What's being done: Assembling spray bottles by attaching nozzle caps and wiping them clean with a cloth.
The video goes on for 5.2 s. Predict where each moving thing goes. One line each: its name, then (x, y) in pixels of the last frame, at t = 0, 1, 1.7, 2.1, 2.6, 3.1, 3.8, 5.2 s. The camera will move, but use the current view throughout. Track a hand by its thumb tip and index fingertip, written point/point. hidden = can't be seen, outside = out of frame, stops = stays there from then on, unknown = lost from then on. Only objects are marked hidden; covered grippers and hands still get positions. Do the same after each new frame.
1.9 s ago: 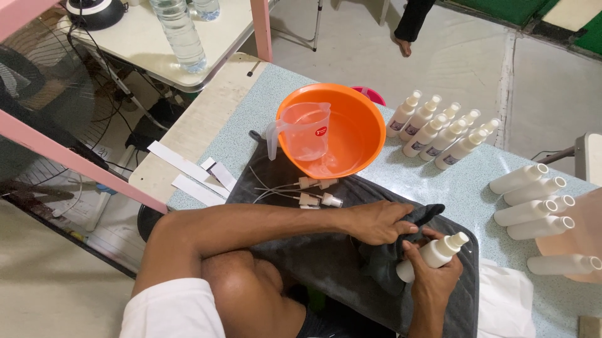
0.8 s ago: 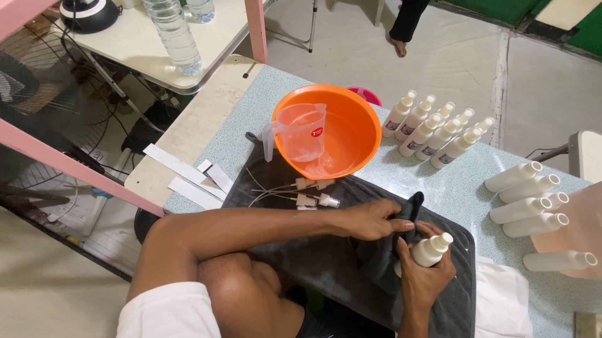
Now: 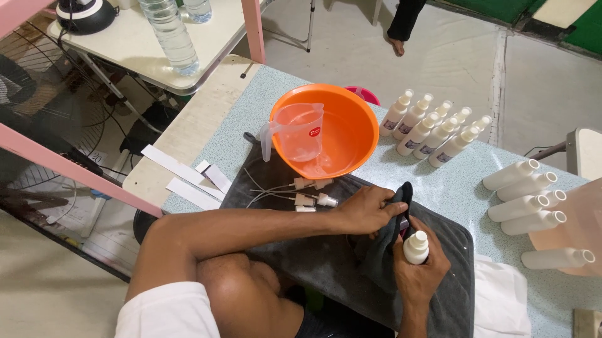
white spray bottle: (416, 248) (435, 261) (426, 249) (420, 252) (427, 250) (435, 257) (425, 252) hidden
grey and pink wiping cloth: (384, 242) (391, 243) (387, 240) (389, 245) (393, 250) (389, 241) (384, 237) (408, 267)
small clear nozzle cap: (404, 223) (420, 233) hidden hidden hidden (428, 238) (403, 243) hidden
left hand: (406, 205)/(383, 213) (411, 205)/(398, 218) (405, 200)/(400, 216) (405, 209)/(400, 221) (406, 221)/(394, 230) (401, 199)/(390, 213) (383, 203)/(383, 208) (415, 243)/(414, 236)
right hand: (399, 236)/(410, 219) (420, 241)/(427, 227) (413, 232)/(414, 224) (426, 234)/(415, 223) (425, 241)/(415, 225) (436, 238)/(434, 232) (405, 236)/(409, 234) (382, 258)/(391, 273)

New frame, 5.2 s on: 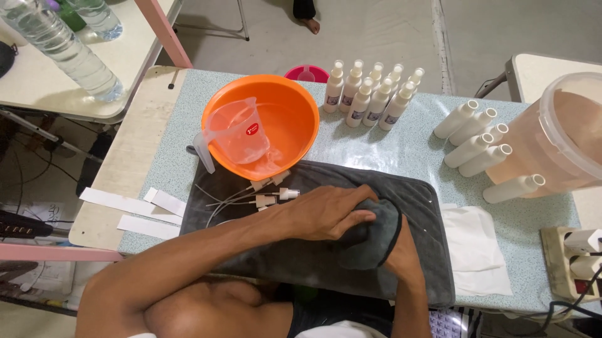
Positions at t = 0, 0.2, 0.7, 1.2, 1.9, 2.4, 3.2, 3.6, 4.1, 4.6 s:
white spray bottle: hidden hidden hidden hidden hidden hidden (388, 221) (365, 241) (358, 246) (366, 233)
grey and pink wiping cloth: (371, 237) (367, 241) (366, 240) (362, 244) (354, 248) (350, 251) (353, 213) (366, 222) (360, 225) (358, 225)
left hand: (371, 212)/(371, 204) (373, 219)/(367, 208) (370, 223)/(350, 214) (372, 210)/(345, 208) (366, 206)/(348, 207) (365, 233)/(350, 218) (360, 164)/(375, 156) (382, 211)/(384, 203) (376, 219)/(377, 206) (381, 216)/(379, 210)
right hand: (351, 233)/(364, 243) (352, 232)/(361, 239) (357, 233)/(363, 237) (356, 233)/(369, 242) (349, 241)/(350, 234) (340, 245)/(346, 240) (364, 216)/(367, 202) (349, 217)/(349, 221) (354, 224)/(357, 231) (348, 217)/(350, 204)

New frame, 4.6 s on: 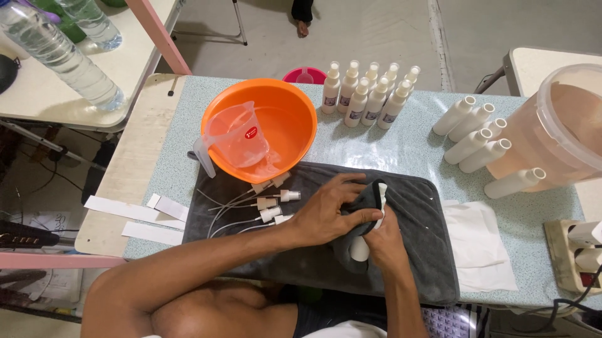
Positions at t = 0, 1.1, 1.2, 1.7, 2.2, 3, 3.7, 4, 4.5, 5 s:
white spray bottle: (367, 233) (377, 210) (380, 205) (373, 205) (371, 201) (363, 217) (373, 215) (390, 212) (406, 216) (397, 216)
grey and pink wiping cloth: (357, 225) (350, 233) (350, 234) (351, 232) (344, 233) (331, 244) (336, 236) (335, 226) (345, 215) (345, 222)
left hand: (380, 216)/(378, 210) (381, 214)/(367, 213) (378, 214)/(361, 212) (383, 220)/(349, 218) (376, 215)/(356, 199) (373, 226)/(370, 207) (374, 214)/(359, 198) (368, 187)/(352, 196) (345, 164)/(344, 194) (347, 173)/(362, 186)
right hand: (348, 218)/(350, 204) (361, 217)/(402, 172) (365, 219)/(415, 179) (355, 213)/(389, 171) (369, 220)/(410, 177) (347, 228)/(346, 197) (351, 213)/(391, 169) (369, 212)/(412, 169) (369, 203)/(433, 167) (362, 205)/(424, 166)

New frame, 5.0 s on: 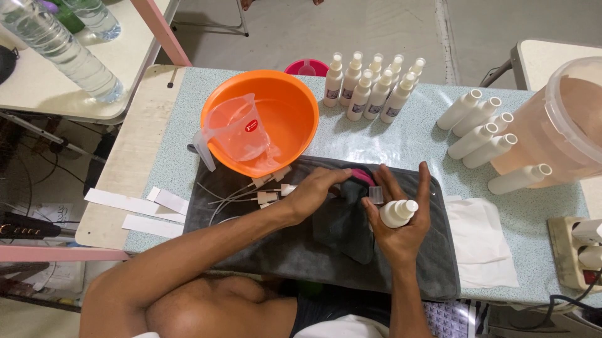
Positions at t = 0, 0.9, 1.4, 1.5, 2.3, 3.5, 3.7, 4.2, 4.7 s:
white spray bottle: (397, 213) (394, 209) (406, 211) (400, 210) (404, 201) (401, 171) (400, 176) (376, 176) (376, 177)
grey and pink wiping cloth: (343, 220) (353, 227) (353, 227) (353, 227) (353, 227) (372, 212) (369, 210) (354, 221) (363, 207)
small clear nozzle cap: (376, 194) (368, 194) (385, 194) (379, 198) (350, 181) hidden hidden hidden hidden
left hand: (347, 169)/(362, 182) (361, 182)/(349, 194) (377, 201)/(387, 176) (382, 211)/(393, 184) (348, 174)/(366, 175) (386, 175)/(391, 175) (382, 186)/(385, 175) (382, 202)/(366, 198) (376, 211)/(368, 184)
right hand: (362, 201)/(426, 163) (352, 199)/(385, 165) (396, 193)/(407, 159) (389, 192)/(396, 158) (425, 181)/(407, 173) (408, 188)/(394, 170) (396, 193)/(399, 173) (394, 211)/(362, 190) (400, 200)/(396, 170)

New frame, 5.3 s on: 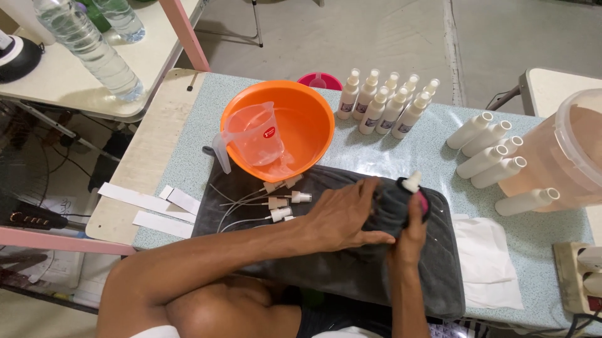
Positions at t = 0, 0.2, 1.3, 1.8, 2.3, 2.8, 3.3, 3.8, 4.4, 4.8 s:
white spray bottle: (408, 190) (421, 185) (400, 182) (413, 192) (399, 179) (395, 186) (386, 181) (386, 177) (387, 185) (384, 183)
grey and pink wiping cloth: (390, 212) (397, 213) (381, 217) (387, 222) (376, 212) (371, 216) (366, 212) (373, 215) (371, 234) (357, 233)
left hand: (392, 242)/(376, 186) (396, 229)/(358, 246) (381, 223)/(359, 242) (390, 244)/(352, 254) (382, 223)/(348, 233) (379, 220)/(353, 227) (377, 217)/(353, 224) (376, 232)/(355, 234) (372, 234)/(381, 232) (347, 230)/(353, 228)
right hand: (410, 195)/(402, 190) (431, 195)/(400, 185) (381, 204)/(385, 183) (400, 189)/(392, 206) (384, 192)/(384, 184) (364, 204)/(375, 183) (360, 197)/(367, 185) (399, 181)/(376, 178) (388, 191)/(384, 211) (358, 220)/(373, 209)

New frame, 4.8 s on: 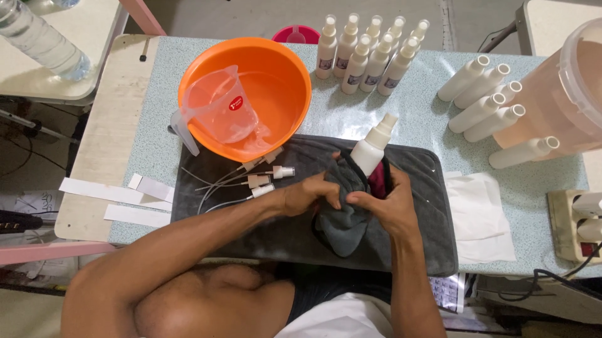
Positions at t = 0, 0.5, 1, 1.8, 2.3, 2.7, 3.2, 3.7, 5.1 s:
white spray bottle: (370, 152) (389, 153) (417, 138) (393, 126) (405, 148) (406, 138) (403, 136) (388, 136) (375, 146)
grey and pink wiping cloth: (346, 204) (357, 200) (357, 197) (351, 192) stops
small clear nozzle cap: hidden hidden hidden (342, 155) (347, 152) (351, 149) (356, 116) (361, 79) hidden
left hand: (336, 202)/(341, 200) (359, 197)/(363, 208) (350, 197)/(334, 183) (345, 163)/(352, 127) (355, 134)/(366, 125) (361, 152)/(364, 121) (370, 129)/(377, 95) (365, 69)/(374, 89) (366, 112)/(389, 87)
right hand: (345, 194)/(360, 181) (370, 168)/(358, 157) (427, 129)/(396, 129) (409, 117)/(370, 124) (407, 147)/(383, 162) (420, 128)/(387, 142) (418, 129)/(384, 142) (382, 141)/(372, 131) (375, 142)/(354, 145)

